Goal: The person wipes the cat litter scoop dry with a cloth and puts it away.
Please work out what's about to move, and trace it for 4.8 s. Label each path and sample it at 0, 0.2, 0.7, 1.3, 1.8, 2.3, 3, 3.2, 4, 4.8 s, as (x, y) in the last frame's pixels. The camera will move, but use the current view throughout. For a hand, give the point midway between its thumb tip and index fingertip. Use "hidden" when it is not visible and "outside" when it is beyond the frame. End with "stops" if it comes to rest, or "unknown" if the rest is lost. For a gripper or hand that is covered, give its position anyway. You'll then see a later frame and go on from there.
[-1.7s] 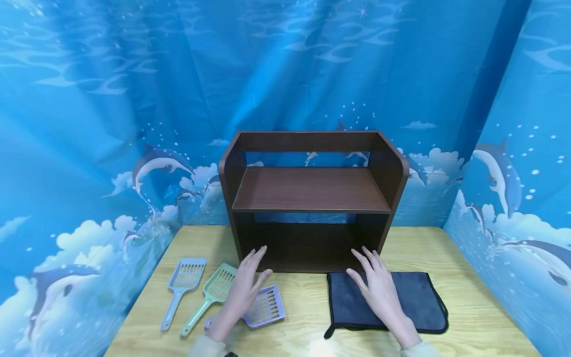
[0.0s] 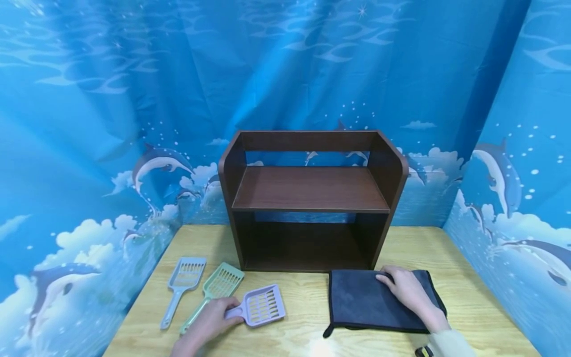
purple litter scoop: (255, 308) (256, 309) (261, 290) (268, 275) (276, 270) (285, 266) (300, 266) (301, 267) (306, 267) (304, 261)
dark gray cloth: (385, 299) (384, 300) (368, 292) (355, 280) (355, 278) (359, 270) (340, 269) (337, 275) (342, 275) (337, 281)
left hand: (241, 316) (243, 317) (250, 300) (257, 287) (264, 282) (275, 279) (291, 276) (294, 275) stops
right hand: (377, 278) (380, 277) (374, 265) (364, 257) (367, 248) (354, 237) (307, 244) (306, 248) (317, 247) (305, 265)

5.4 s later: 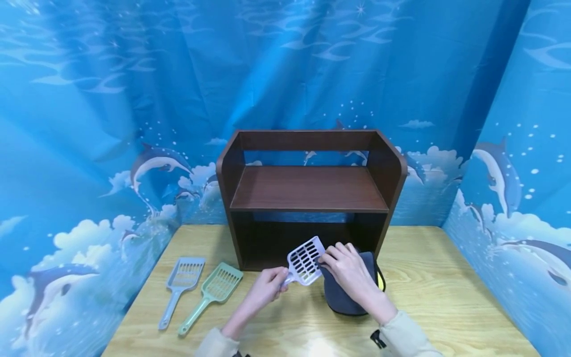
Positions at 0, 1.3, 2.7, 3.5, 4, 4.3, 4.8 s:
purple litter scoop: (301, 266) (295, 262) (302, 262) (309, 282) (311, 286) (317, 290) (309, 285)
dark gray cloth: (350, 283) (354, 279) (336, 286) (344, 272) (344, 269) (335, 261) (344, 267)
left hand: (289, 277) (283, 272) (289, 272) (294, 288) (295, 290) (300, 292) (291, 289)
right hand: (320, 264) (334, 251) (337, 250) (327, 243) (312, 256) (302, 264) (315, 255)

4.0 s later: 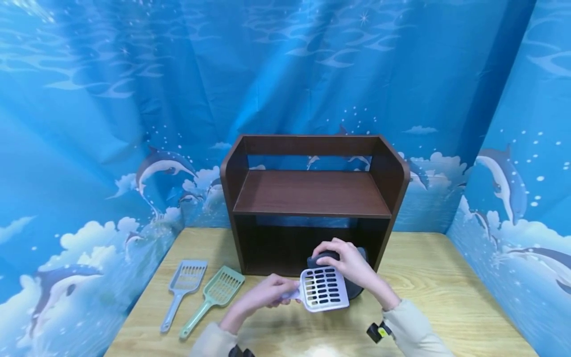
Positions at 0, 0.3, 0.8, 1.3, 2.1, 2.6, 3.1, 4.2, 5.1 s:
purple litter scoop: (313, 291) (319, 295) (311, 289) (308, 281) (300, 261) (302, 260) (301, 254) (300, 256) (304, 268)
dark gray cloth: (346, 274) (337, 266) (346, 272) (344, 279) (329, 279) (328, 278) (322, 282) (316, 293) (326, 288)
left hand: (297, 294) (302, 296) (293, 293) (291, 287) (290, 274) (293, 271) (293, 267) (291, 270) (292, 283)
right hand: (314, 260) (304, 268) (318, 259) (330, 244) (339, 244) (337, 245) (327, 253) (324, 260) (333, 250)

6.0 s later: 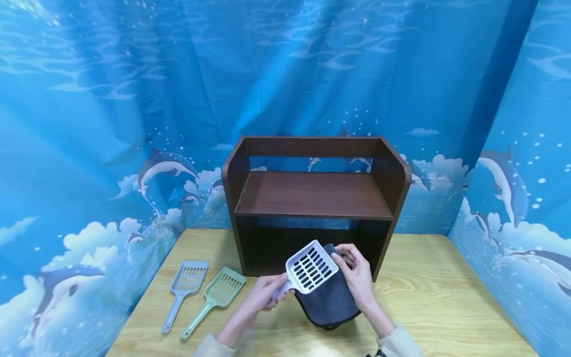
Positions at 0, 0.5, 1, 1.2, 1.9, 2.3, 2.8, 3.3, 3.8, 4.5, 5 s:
purple litter scoop: (303, 273) (293, 270) (288, 262) (285, 254) (274, 208) (266, 188) (268, 183) stops
left hand: (290, 282) (282, 280) (274, 272) (270, 265) (260, 223) (260, 202) (264, 189) (266, 191) (269, 192) (253, 186) (225, 208)

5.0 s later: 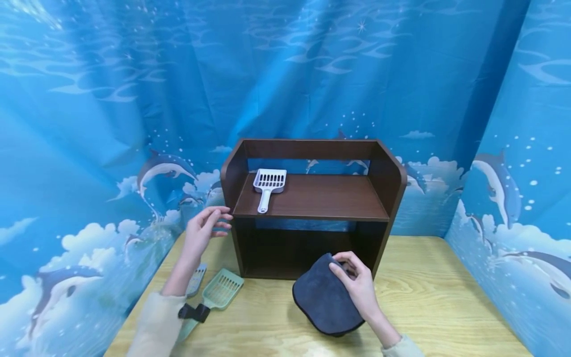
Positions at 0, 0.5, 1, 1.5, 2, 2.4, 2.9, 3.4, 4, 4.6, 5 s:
green litter scoop: (217, 296) (217, 296) (217, 296) (218, 294) (218, 296) (223, 295) (234, 292) (254, 276) (281, 264) (301, 266) (307, 266)
dark gray cloth: (327, 296) (326, 296) (326, 297) (325, 297) (326, 298) (327, 297) (327, 297) (330, 294) (335, 286) (333, 287) (338, 287)
left hand: (223, 209) (207, 256) (195, 289) (203, 308) (211, 309) (212, 307) (219, 301) (241, 286) (270, 272) (295, 273) (302, 274)
right hand: (331, 263) (331, 263) (331, 264) (330, 264) (331, 265) (333, 265) (332, 264) (334, 263) (334, 253) (318, 250) (306, 260)

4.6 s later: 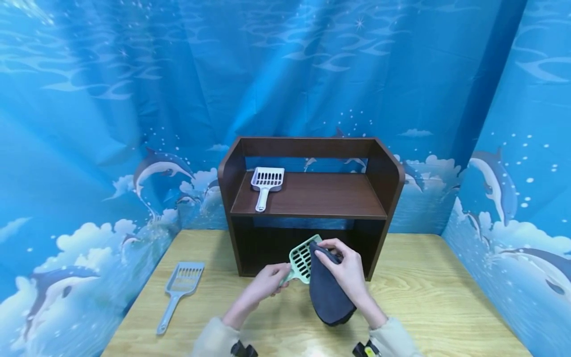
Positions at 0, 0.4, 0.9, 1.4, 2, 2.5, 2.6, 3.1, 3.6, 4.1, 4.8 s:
dark gray cloth: (331, 286) (336, 285) (340, 284) (343, 280) (344, 283) (350, 285) (353, 290) (350, 284) (347, 266) (341, 264) (353, 266)
right hand: (316, 249) (304, 258) (314, 254) (306, 261) (322, 249) (323, 260) (324, 262) (322, 252) (307, 259) (309, 276) (328, 269)

